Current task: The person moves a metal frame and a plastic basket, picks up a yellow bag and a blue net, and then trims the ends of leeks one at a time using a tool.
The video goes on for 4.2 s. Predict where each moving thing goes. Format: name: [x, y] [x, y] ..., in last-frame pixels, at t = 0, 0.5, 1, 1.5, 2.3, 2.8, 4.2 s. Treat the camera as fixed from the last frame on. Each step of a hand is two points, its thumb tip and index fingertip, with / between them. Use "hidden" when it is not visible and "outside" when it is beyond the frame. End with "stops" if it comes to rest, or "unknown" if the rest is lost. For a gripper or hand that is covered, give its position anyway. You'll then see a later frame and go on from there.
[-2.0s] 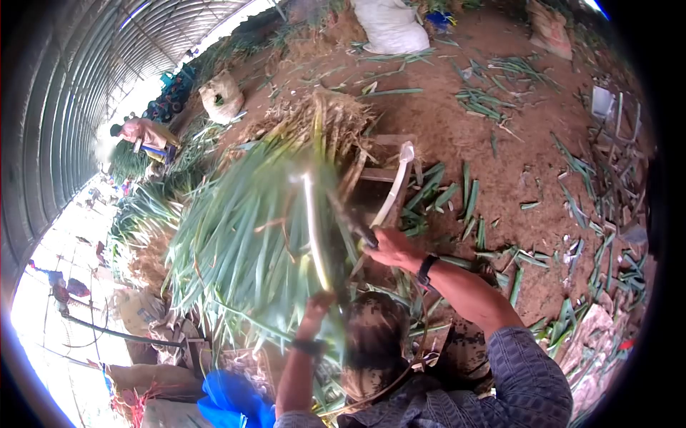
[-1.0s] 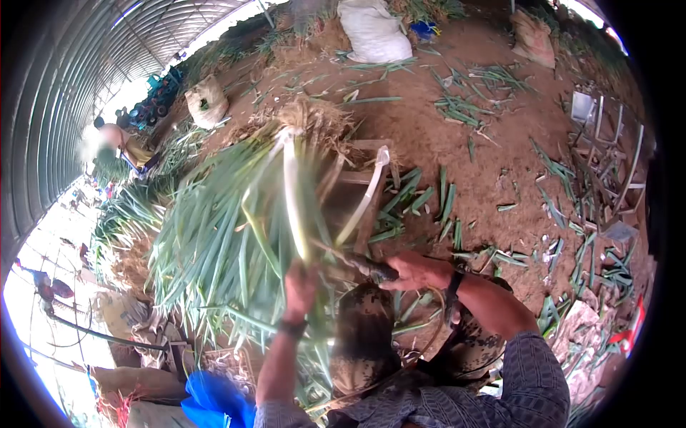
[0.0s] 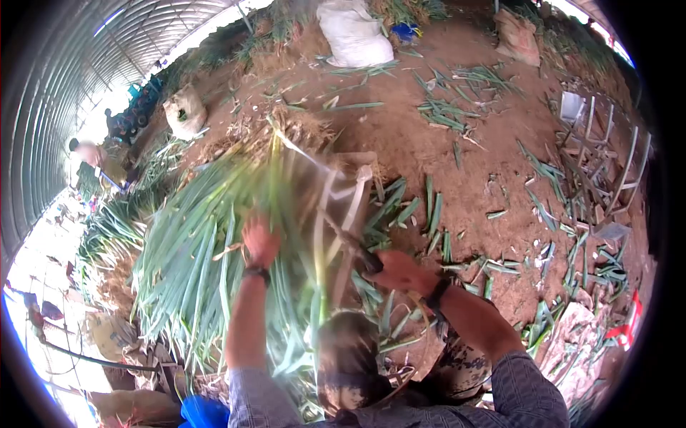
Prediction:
air nozzle tool with dark handle and hose: [356, 248] [332, 248] [317, 275] [324, 257] [316, 251] [319, 248] [320, 281]
leek with thick pale stalk: [274, 198] [274, 200] [274, 251] [278, 264] [280, 292] [287, 304] [272, 279]
left hand: [278, 225]/[267, 214] [283, 225]/[272, 213] [283, 273]/[275, 259] [277, 295]/[278, 283] [283, 332]/[285, 328] [278, 344]/[286, 338] [275, 300]/[281, 297]
right hand: [367, 274]/[373, 266] [339, 267]/[347, 259] [332, 294]/[340, 280] [333, 277]/[346, 271] [324, 270]/[336, 263] [325, 269]/[337, 264] [334, 304]/[343, 294]

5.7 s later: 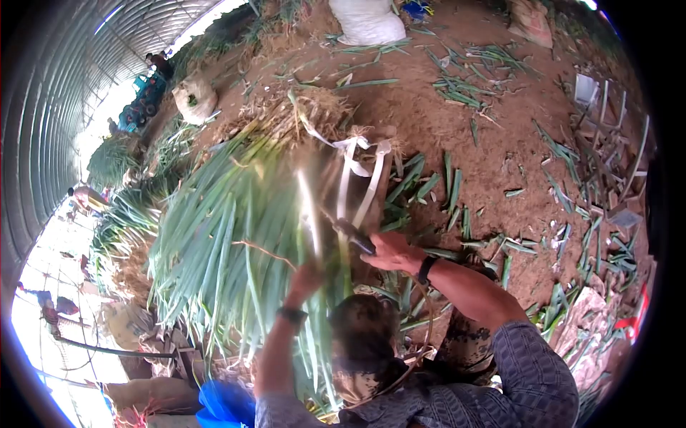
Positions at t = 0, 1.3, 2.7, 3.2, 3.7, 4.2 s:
air nozzle tool with dark handle and hose: [355, 235] [349, 248] [354, 264] [355, 264] [355, 260] [357, 231]
leek with thick pale stalk: [317, 251] [304, 273] [338, 252] stops
leek with slender white stalk: hidden hidden [295, 247] [294, 247] [294, 241] [319, 264]
left hand: [323, 271]/[318, 266] [302, 274]/[315, 286] [294, 276]/[288, 270] [294, 278]/[291, 266] [304, 257]/[304, 258] [324, 289]/[323, 287]
right hand: [365, 256]/[375, 249] [363, 266]/[376, 255] [371, 284]/[384, 272] [375, 288]/[387, 276] [376, 280]/[387, 268] [369, 257]/[381, 252]

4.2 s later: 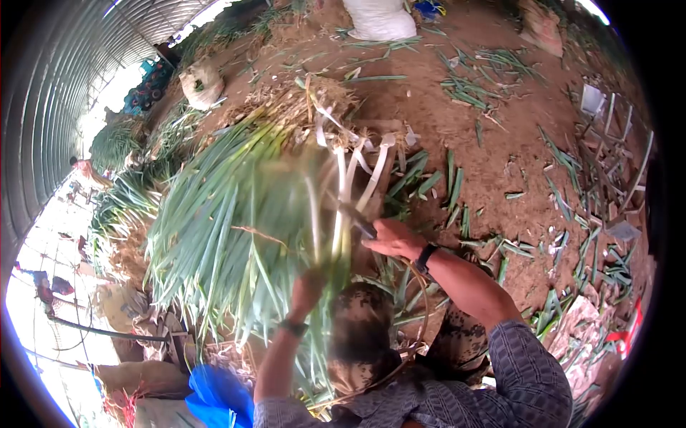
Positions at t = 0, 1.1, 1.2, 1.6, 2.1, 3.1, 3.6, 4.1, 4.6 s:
air nozzle tool with dark handle and hose: [357, 219] [389, 231] [388, 228] [379, 212] [352, 187] [362, 201] [366, 207] [371, 217] [375, 216]
leek with slender white stalk: [317, 251] [344, 220] [349, 221] [342, 242] stops
leek with green leaves: hidden hidden hidden hidden hidden [297, 164] [313, 166] [308, 223] [316, 211]
left hand: [321, 277]/[320, 274] [357, 236]/[337, 224] [360, 240]/[340, 227] [320, 219]/[309, 208] [290, 176]/[287, 166] [307, 182]/[300, 168] [320, 185]/[311, 182] [308, 245]/[303, 243] [318, 221]/[309, 216]
right hand: [368, 245]/[380, 242] [395, 258]/[412, 257] [393, 256]/[406, 254] [381, 239]/[390, 239] [347, 198]/[359, 204] [364, 226]/[365, 219] [370, 227]/[375, 222] [382, 241]/[391, 239] [384, 240]/[395, 237]

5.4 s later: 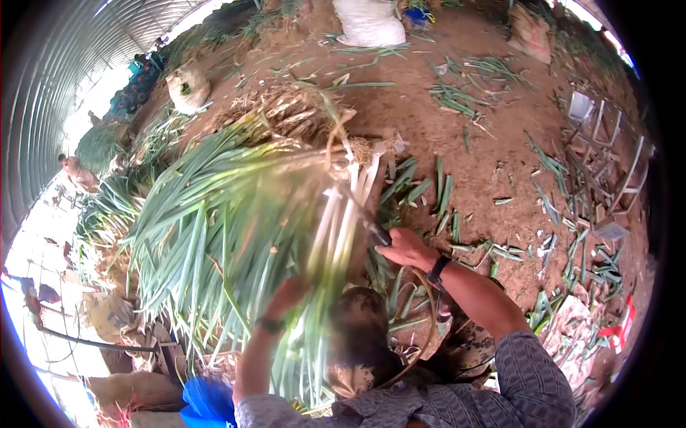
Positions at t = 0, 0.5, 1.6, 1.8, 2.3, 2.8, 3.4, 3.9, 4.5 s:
air nozzle tool with dark handle and hose: [372, 226] [374, 234] [369, 224] [361, 223] [360, 233] [348, 245] [356, 244] [356, 241] [354, 261]
leek with green leaves: hidden hidden hidden hidden [259, 207] [267, 209] [279, 223] [291, 216] [308, 253]
left hand: [311, 284]/[308, 284] [300, 287]/[303, 287] [251, 196]/[249, 186] [232, 179]/[229, 174] [260, 225]/[251, 219] [268, 229]/[260, 218] [278, 241]/[273, 235] [289, 235]/[283, 226] [314, 267]/[306, 262]
right hand: [380, 250]/[391, 250] [381, 256]/[398, 255] [372, 249]/[377, 248] [366, 250]/[373, 248] [363, 258]/[374, 256] [360, 267]/[368, 262] [361, 273]/[375, 268] [364, 266]/[375, 261] [377, 287]/[388, 279]

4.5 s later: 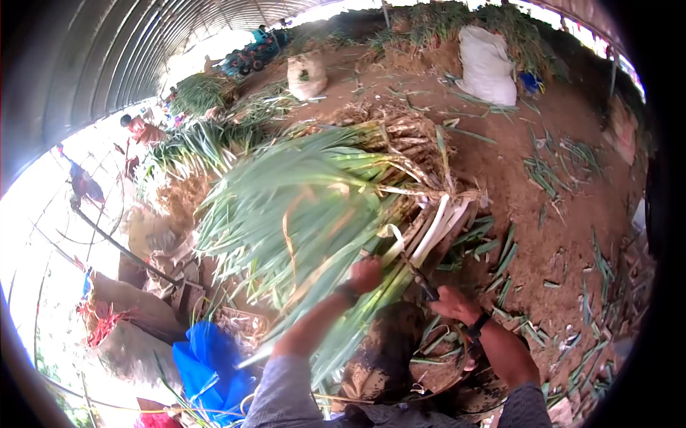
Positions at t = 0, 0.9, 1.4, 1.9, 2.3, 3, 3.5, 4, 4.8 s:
air nozzle tool with dark handle and hose: [420, 278] [440, 257] [439, 267] [439, 267] [443, 276] [436, 266] [430, 268] [425, 290] [427, 293]
leek with green leaves: [384, 257] [391, 247] [378, 261] [374, 264] [369, 282] [367, 280] [367, 280] hidden hidden
leek with thin stalk: hidden [366, 184] [366, 184] [366, 184] [366, 184] [359, 185] [341, 243] [386, 246] [385, 235]
left hand: [383, 270]/[378, 264] [387, 257]/[386, 256] [365, 269]/[368, 271] [358, 271]/[360, 272] [363, 293]/[361, 289] [341, 191]/[351, 182] [331, 249]/[325, 244] [382, 254]/[376, 257] [372, 244]/[372, 246]
right hand: [429, 307]/[441, 305] [437, 282]/[448, 287] [437, 287]/[449, 287] [437, 288]/[448, 289] [443, 296]/[452, 301] [434, 291]/[445, 296] [429, 294]/[436, 295] [434, 314]/[445, 314] [435, 321]/[443, 313]

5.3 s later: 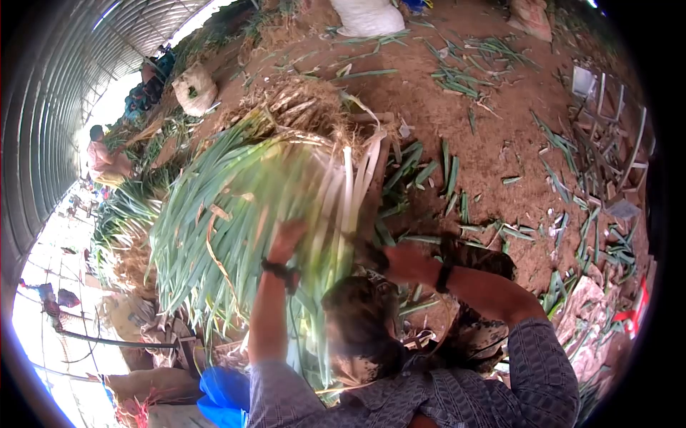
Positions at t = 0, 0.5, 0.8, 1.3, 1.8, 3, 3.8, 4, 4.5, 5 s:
air nozzle tool with dark handle and hose: [367, 251] [368, 246] [373, 247] [373, 254] [364, 247] [370, 224] [381, 214] [376, 212] [370, 209] [360, 229]
leek with thin stalk: [303, 216] [311, 226] [311, 223] [315, 215] [309, 235] [312, 261] [316, 251] stops
leek with dry brown skin: hidden hidden hidden hidden hidden hidden hidden [259, 141] [256, 151] [267, 238]
left hand: [302, 228]/[304, 230] [311, 238]/[310, 234] [313, 240]/[312, 232] [321, 226]/[312, 220] [317, 248]/[313, 238] [318, 278]/[310, 270] [279, 188]/[277, 181] [269, 156]/[266, 139] [261, 172]/[257, 164] [272, 263]/[267, 257]
right hand: [387, 273]/[388, 261] [390, 265]/[398, 258] [392, 268]/[398, 260] [388, 269]/[393, 258] [384, 267]/[391, 261] [378, 247]/[392, 251] [386, 243]/[394, 246] [384, 243]/[390, 243] [376, 241]/[384, 240] [374, 259]/[382, 250]

